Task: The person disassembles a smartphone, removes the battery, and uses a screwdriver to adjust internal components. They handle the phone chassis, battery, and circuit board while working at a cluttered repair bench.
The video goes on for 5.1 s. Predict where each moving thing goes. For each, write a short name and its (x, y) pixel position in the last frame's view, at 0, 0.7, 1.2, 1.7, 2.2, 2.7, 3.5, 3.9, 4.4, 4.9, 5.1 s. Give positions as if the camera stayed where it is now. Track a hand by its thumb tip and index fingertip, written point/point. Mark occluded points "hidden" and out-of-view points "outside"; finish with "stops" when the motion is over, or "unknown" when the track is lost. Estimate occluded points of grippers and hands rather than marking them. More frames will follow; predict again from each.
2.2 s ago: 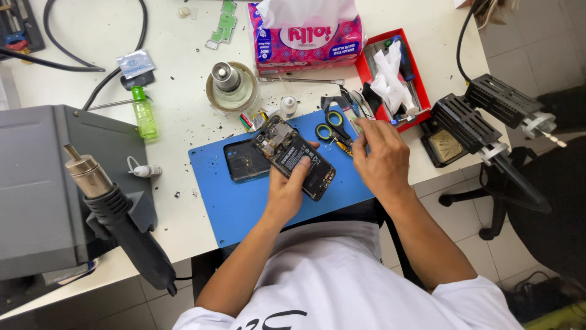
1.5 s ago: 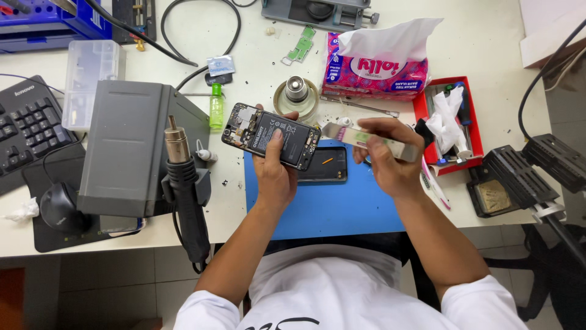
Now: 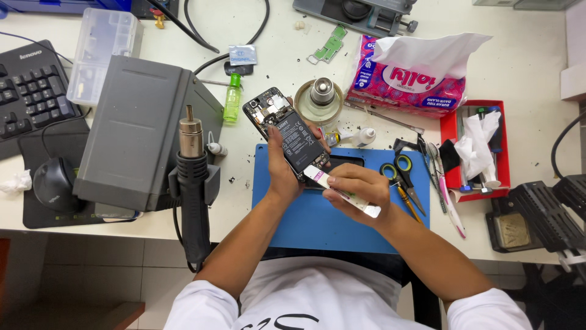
opened smartphone chassis: (287, 134) (284, 134) (291, 137) (311, 146) (314, 146) (313, 149) (310, 146) (310, 147) (308, 148) (297, 147) (292, 146)
black phone battery: (297, 141) (293, 137) (305, 142) (338, 147) (363, 134) (361, 135) (359, 139) (359, 139) (357, 142) (357, 142) (359, 138)
flat metal pry tool with label: (341, 191) (332, 188) (363, 170) (367, 164) (395, 152) (392, 151) (390, 153) (390, 152) (388, 153) (390, 152) (394, 149)
left hand: (270, 126)/(319, 133) (256, 128)/(315, 128) (284, 130)/(324, 133) (324, 135)/(331, 119) (324, 157)/(332, 151) (323, 145)/(336, 140) (267, 136)/(337, 114) (272, 140)/(339, 125) (284, 139)/(335, 124) (309, 148)/(312, 107) (317, 153)/(313, 110)
right hand: (326, 192)/(327, 184) (321, 189)/(322, 180) (340, 189)/(346, 164) (351, 160)/(354, 152) (387, 146)/(386, 142) (390, 146)/(385, 143) (391, 150)/(385, 147) (391, 151)/(384, 148) (388, 151)/(384, 148) (390, 151)/(387, 149) (387, 143)/(382, 142)

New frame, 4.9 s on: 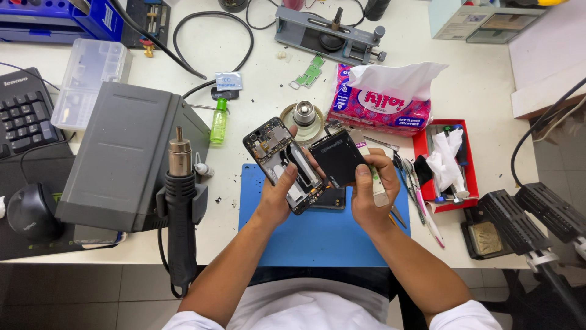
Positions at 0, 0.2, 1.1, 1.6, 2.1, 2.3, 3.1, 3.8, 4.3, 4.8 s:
opened smartphone chassis: (284, 165) (278, 164) (271, 161) (254, 158) (252, 160) (259, 170) (266, 175) (276, 190) (285, 208) (286, 208)
black phone battery: (339, 159) (341, 155) (350, 146) (323, 188) (308, 189) stops
flat metal pry tool with label: (370, 168) (373, 165) (386, 155) (348, 198) (325, 199) (324, 200) (333, 193) (339, 211) (335, 214) (325, 218)
left hand: (295, 165)/(296, 128) (302, 170)/(297, 130) (293, 167)/(290, 126) (283, 164)/(259, 125) (276, 165)/(267, 130) (251, 162)/(293, 156) (232, 166)/(294, 165) (267, 187)/(294, 180) (284, 201)/(295, 190) (286, 203)/(291, 181)
right hand: (370, 167)/(367, 165) (366, 159)/(362, 159) (378, 155)/(375, 150) (334, 206)/(334, 200) (315, 203)/(314, 199) (313, 206)/(311, 200) (327, 195)/(320, 189) (327, 213)/(323, 197) (316, 208)/(308, 202) (309, 210)/(297, 205)

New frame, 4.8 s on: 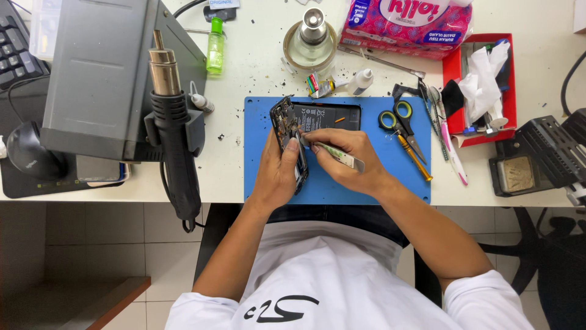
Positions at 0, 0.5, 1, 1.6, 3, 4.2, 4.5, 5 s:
opened smartphone chassis: (290, 143) (288, 146) (284, 147) (285, 147) (314, 136) (332, 115) stops
flat metal pry tool with label: (334, 153) (331, 161) (335, 169) (331, 163) (366, 171) stops
left hand: (290, 137)/(296, 113) (285, 144)/(293, 122) (281, 146)/(294, 130) (279, 147)/(297, 132) (321, 135)/(329, 113) (324, 119)/(337, 115) (325, 121)/(338, 115) (328, 120)/(339, 120)
right hand: (316, 145)/(303, 139) (315, 152)/(302, 148) (318, 161)/(304, 160) (315, 153)/(302, 152) (343, 180)/(361, 154) (334, 91)/(335, 89) stops

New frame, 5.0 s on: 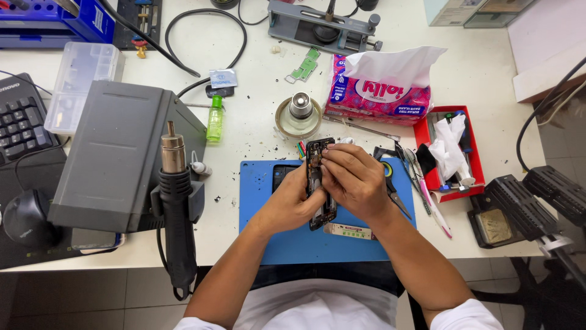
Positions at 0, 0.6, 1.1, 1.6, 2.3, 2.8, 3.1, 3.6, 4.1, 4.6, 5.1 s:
opened smartphone chassis: (321, 182) (320, 185) (322, 187) (327, 196) (327, 192) (360, 183) (372, 175) (369, 174) (367, 174) (365, 169) (357, 172)
tiny thin metal phone part: hidden hidden hidden hidden hidden hidden hidden hidden (330, 163) (352, 165) hidden
left hand: (318, 186)/(327, 186) (314, 188)/(328, 174) (314, 194)/(332, 179) (322, 198)/(340, 180) (328, 189)/(339, 169) (341, 223)/(358, 178) (342, 224)/(359, 207) (316, 169)/(305, 153) (332, 164)/(329, 162) (347, 170)/(354, 166) (338, 158)/(341, 150)
right hand: (319, 164)/(320, 163) (323, 163)/(322, 162) (342, 153)/(341, 154) (348, 148)/(352, 142) (338, 162)/(339, 140) (368, 141)/(365, 129) (384, 132)/(380, 122) (381, 129)/(378, 117) (376, 129)/(371, 117) (379, 125)/(373, 115) (369, 130)/(364, 120)

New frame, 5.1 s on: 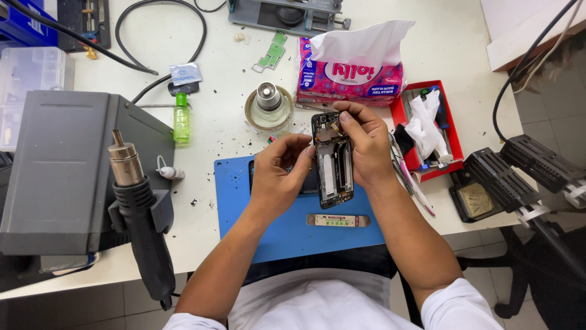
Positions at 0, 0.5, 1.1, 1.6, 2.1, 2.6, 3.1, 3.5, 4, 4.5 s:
opened smartphone chassis: (332, 159) (327, 160) (323, 162) (322, 163) (321, 163) (322, 163) (325, 162) (330, 163) (332, 166) (337, 167)
left hand: (310, 148)/(313, 139) (303, 146)/(309, 140) (300, 144)/(299, 146) (298, 144)/(297, 149) (309, 151)/(293, 146) (299, 146)/(299, 140) (298, 149)/(301, 139) (302, 149)/(307, 147) (304, 157)/(300, 159) (306, 161)/(307, 145)
right hand: (340, 115)/(335, 104) (336, 119)/(329, 111) (332, 126)/(325, 120) (331, 126)/(323, 121) (334, 124)/(326, 119) (337, 121)/(330, 115) (336, 119)/(331, 110) (335, 119)/(329, 111) (328, 122)/(322, 117) (331, 122)/(324, 117)

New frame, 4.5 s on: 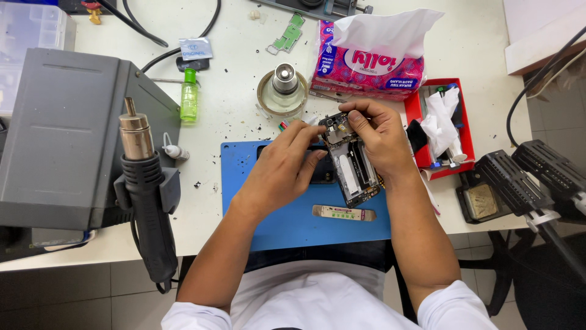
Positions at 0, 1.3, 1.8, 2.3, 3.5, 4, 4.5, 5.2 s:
opened smartphone chassis: (351, 159) (349, 158) (354, 160) (358, 154) (364, 151) (372, 144) (374, 142) (353, 150)
tiny thin metal phone part: hidden hidden (332, 156) (325, 157) (328, 144) (334, 146) (331, 147) (321, 129)
left hand: (323, 150)/(326, 133) (326, 145)/(328, 151) (328, 151)/(330, 158) (323, 149)/(325, 153) (323, 148)/(323, 143) (327, 150)/(327, 148) (320, 141)/(321, 144) (308, 134)/(318, 131)
right hand: (350, 112)/(342, 106) (351, 109)/(343, 103) (354, 109)/(345, 105) (359, 103)/(349, 97) (369, 97)/(358, 92) (368, 99)/(359, 91) (365, 103)/(357, 93) (372, 101)/(362, 93)

